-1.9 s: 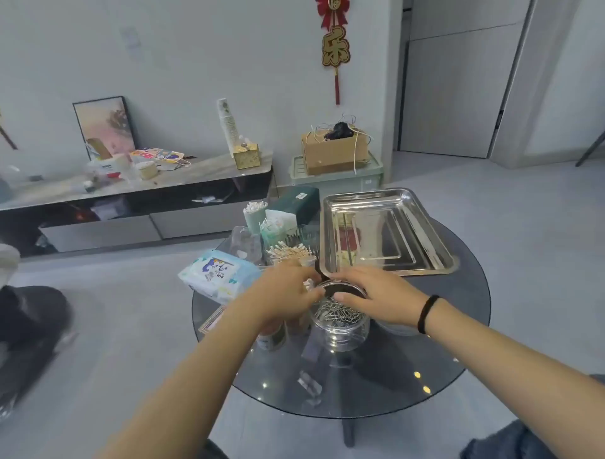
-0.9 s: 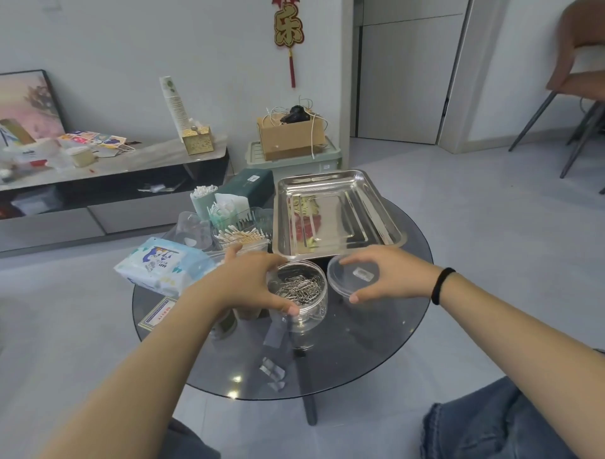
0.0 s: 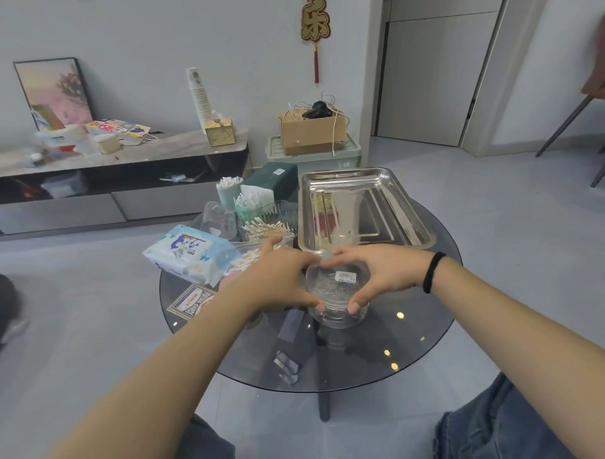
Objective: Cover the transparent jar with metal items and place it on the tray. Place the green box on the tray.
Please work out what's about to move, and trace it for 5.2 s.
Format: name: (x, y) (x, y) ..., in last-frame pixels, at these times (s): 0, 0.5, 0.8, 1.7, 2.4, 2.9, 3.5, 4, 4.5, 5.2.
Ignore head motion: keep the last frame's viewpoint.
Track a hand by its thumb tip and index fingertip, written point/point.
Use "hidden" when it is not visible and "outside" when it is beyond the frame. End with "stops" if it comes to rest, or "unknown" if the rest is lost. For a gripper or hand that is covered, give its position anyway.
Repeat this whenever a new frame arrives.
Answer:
clear round jar of metal clips: (337, 302) (337, 299) (340, 250) (350, 253) (346, 242) (345, 209) (325, 185) (319, 184) (324, 183) (324, 183)
clear round jar lid with sticker: (337, 279) (337, 278) (351, 220) (357, 226) (348, 215) (346, 185) (323, 168) (324, 168) (324, 170) (324, 173)
dark green box: (269, 184) (269, 184) (269, 184) (269, 184) (269, 184) (269, 184) (269, 184) (278, 190) (323, 145) (370, 185)
left hand: (327, 303)/(323, 260) (327, 302)/(324, 255) (348, 274)/(337, 209) (363, 268)/(344, 214) (355, 255)/(332, 203) (326, 208)/(318, 184) (313, 182)/(315, 181) (289, 181)/(274, 163) (339, 128)/(313, 113) (368, 171)/(363, 167)
right hand: (344, 308)/(317, 261) (339, 308)/(318, 262) (348, 249)/(331, 204) (333, 233)/(325, 200) (329, 219)/(325, 195) (327, 192)/(334, 178) (328, 163)/(330, 167) (313, 166)/(307, 169) (348, 135)/(335, 136) (384, 172)/(383, 168)

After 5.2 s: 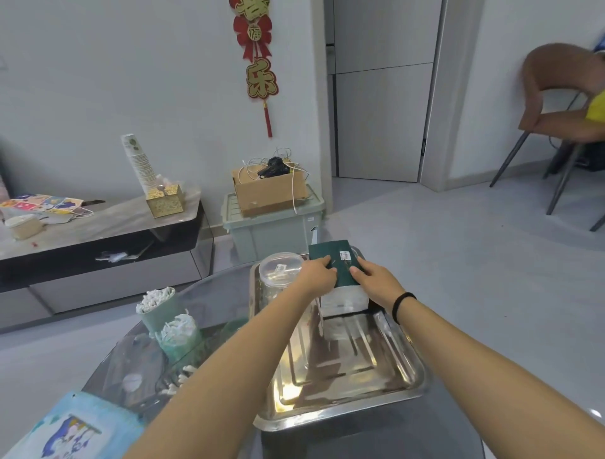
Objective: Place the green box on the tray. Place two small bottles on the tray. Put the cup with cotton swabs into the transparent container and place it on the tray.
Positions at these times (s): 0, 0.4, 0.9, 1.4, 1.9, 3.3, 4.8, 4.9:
small bottle with pink cap: outside outside outside outside outside (268, 297) stops
small bottle with yellow and pink cap: outside outside outside outside (270, 412) hidden (303, 289) (303, 289)
pale green cup of cotton swabs: (159, 311) (159, 311) (159, 311) (159, 311) (159, 311) (159, 311) (196, 298) (208, 302)
left hand: (332, 266)/(326, 257) (321, 263)/(317, 251) (222, 443)/(240, 412) outside outside/(215, 404) (251, 290)/(252, 261) (178, 300)/(175, 257) (169, 290)/(177, 275)
right hand: (351, 266)/(350, 255) (343, 263)/(345, 249) (239, 440)/(224, 418) outside outside/(233, 399) (262, 290)/(259, 262) (174, 319)/(190, 286) (184, 322)/(203, 290)

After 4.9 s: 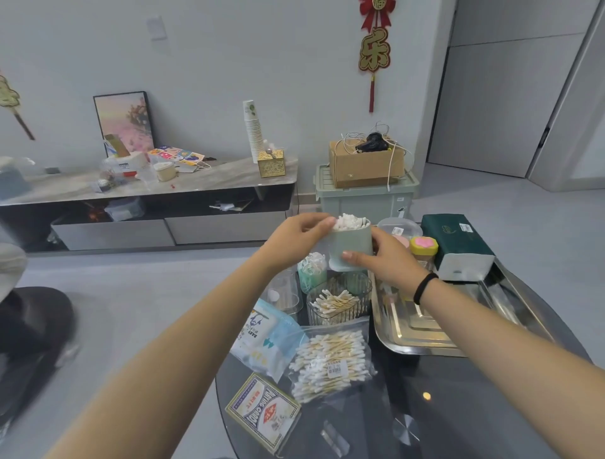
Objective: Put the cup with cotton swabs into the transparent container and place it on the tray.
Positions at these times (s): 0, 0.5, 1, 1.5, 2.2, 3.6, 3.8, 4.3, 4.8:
pale green cup of cotton swabs: (350, 242) (344, 262) (346, 258) (359, 260) (371, 245) (415, 293) (407, 287) (405, 278) (405, 274)
tall transparent swab cup cover: (283, 289) (283, 283) (273, 247) (334, 219) (368, 235) (417, 284) (409, 278) (407, 270) (406, 267)
clear ribbed box of cotton swabs: (337, 304) (337, 304) (337, 304) (337, 304) (337, 304) (337, 304) (337, 304) (337, 304) (351, 302)
left hand: (336, 223)/(332, 215) (285, 273)/(277, 256) (281, 241)/(255, 216) (334, 211)/(305, 210) (379, 238)/(348, 215) (414, 262)/(415, 271) (403, 266)/(402, 270) (392, 260)/(392, 265) (351, 297)/(326, 267)
right hand: (339, 251)/(348, 232) (338, 270)/(346, 249) (343, 258)/(349, 243) (362, 259)/(364, 241) (391, 232)/(374, 235) (428, 266)/(421, 280) (424, 260)/(411, 278) (422, 258)/(413, 272) (390, 287)/(387, 283)

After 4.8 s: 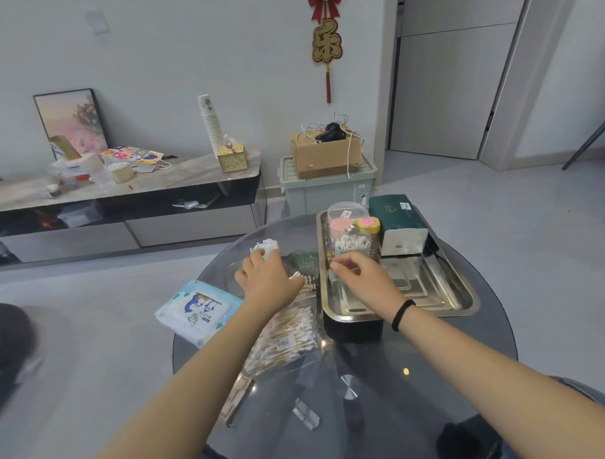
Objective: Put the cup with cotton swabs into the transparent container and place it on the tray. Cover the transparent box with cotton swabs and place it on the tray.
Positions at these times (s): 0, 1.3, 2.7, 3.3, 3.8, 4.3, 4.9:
clear ribbed box of cotton swabs: (298, 280) (318, 362) (319, 381) (319, 381) (319, 381) (319, 381) (332, 396)
clear rectangular box lid: hidden (240, 284) (305, 293) (312, 334) (315, 339) (313, 345) (327, 361)
left hand: (299, 276)/(277, 251) (261, 282)/(256, 294) (273, 286)/(284, 280) (311, 361)/(283, 311) (316, 377)/(293, 307) (314, 375)/(293, 312) (321, 359)/(311, 331)
right hand: (332, 262)/(331, 260) (339, 355)/(330, 306) (331, 290)/(328, 261) (324, 312)/(316, 293) (323, 322)/(315, 300) (330, 320)/(310, 303) (331, 326)/(332, 337)

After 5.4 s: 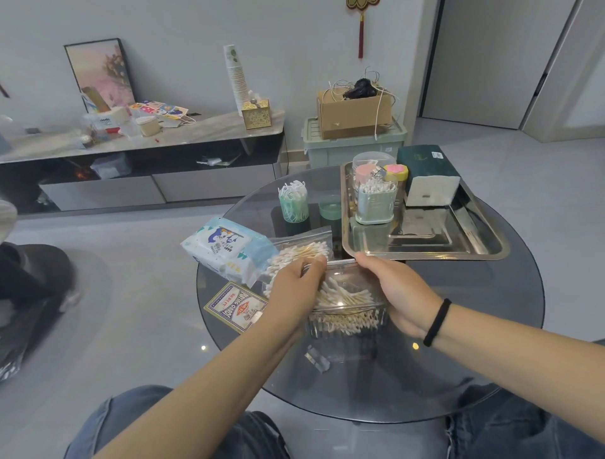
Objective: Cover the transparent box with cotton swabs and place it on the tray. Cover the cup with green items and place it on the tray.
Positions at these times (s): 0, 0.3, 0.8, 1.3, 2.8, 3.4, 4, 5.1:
clear ribbed box of cotton swabs: (346, 305) (347, 308) (352, 306) (398, 218) (378, 247) stops
clear rectangular box lid: (345, 284) (346, 287) (346, 284) (393, 212) (376, 237) stops
translucent green cup of floss picks: (294, 202) (294, 202) (294, 202) (294, 202) (300, 199) (361, 175) (371, 176) (364, 186)
translucent green round lid: (331, 209) (331, 209) (331, 209) (331, 209) (331, 209) (331, 209) (329, 205) (337, 172)
left hand: (324, 253)/(327, 275) (329, 257)/(339, 258) (328, 270)/(332, 268) (389, 197)/(390, 190) (311, 192)/(289, 170) (350, 150)/(348, 150) (335, 214)/(327, 191) (351, 187)/(356, 151)
right hand: (353, 253)/(340, 263) (355, 259)/(342, 263) (365, 263)/(362, 279) (419, 197)/(409, 190) (342, 203)/(339, 184) (347, 193)/(362, 159) (358, 189)/(379, 164) (350, 203)/(357, 159)

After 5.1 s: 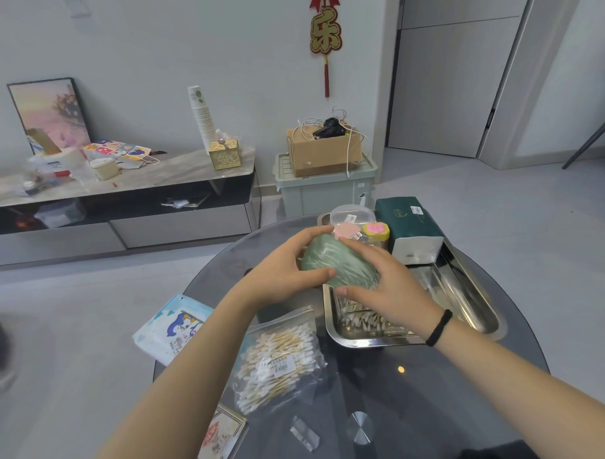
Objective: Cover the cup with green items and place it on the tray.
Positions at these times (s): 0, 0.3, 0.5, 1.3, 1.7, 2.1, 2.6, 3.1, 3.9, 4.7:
translucent green cup of floss picks: (348, 265) (350, 266) (352, 270) (373, 281) (387, 291) (402, 284) (441, 249) (442, 244) (410, 265) (402, 262)
translucent green round lid: (317, 254) (323, 253) (328, 256) (345, 265) (358, 273) (373, 267) (418, 231) (436, 231) (411, 250) (404, 254)
left hand: (334, 270)/(336, 226) (337, 269)/(342, 237) (345, 268)/(353, 243) (360, 267)/(360, 245) (374, 277)/(376, 250) (386, 264)/(391, 250) (430, 232)/(413, 193) (455, 266)/(433, 211) (399, 276)/(379, 222) (327, 328)/(306, 275)
right hand: (334, 287)/(338, 233) (341, 275)/(343, 247) (349, 272)/(347, 255) (374, 272)/(362, 264) (385, 279)/(367, 276) (399, 265)/(379, 271) (445, 237)/(432, 242) (435, 227)/(425, 240) (409, 246)/(411, 235) (367, 276)/(365, 278)

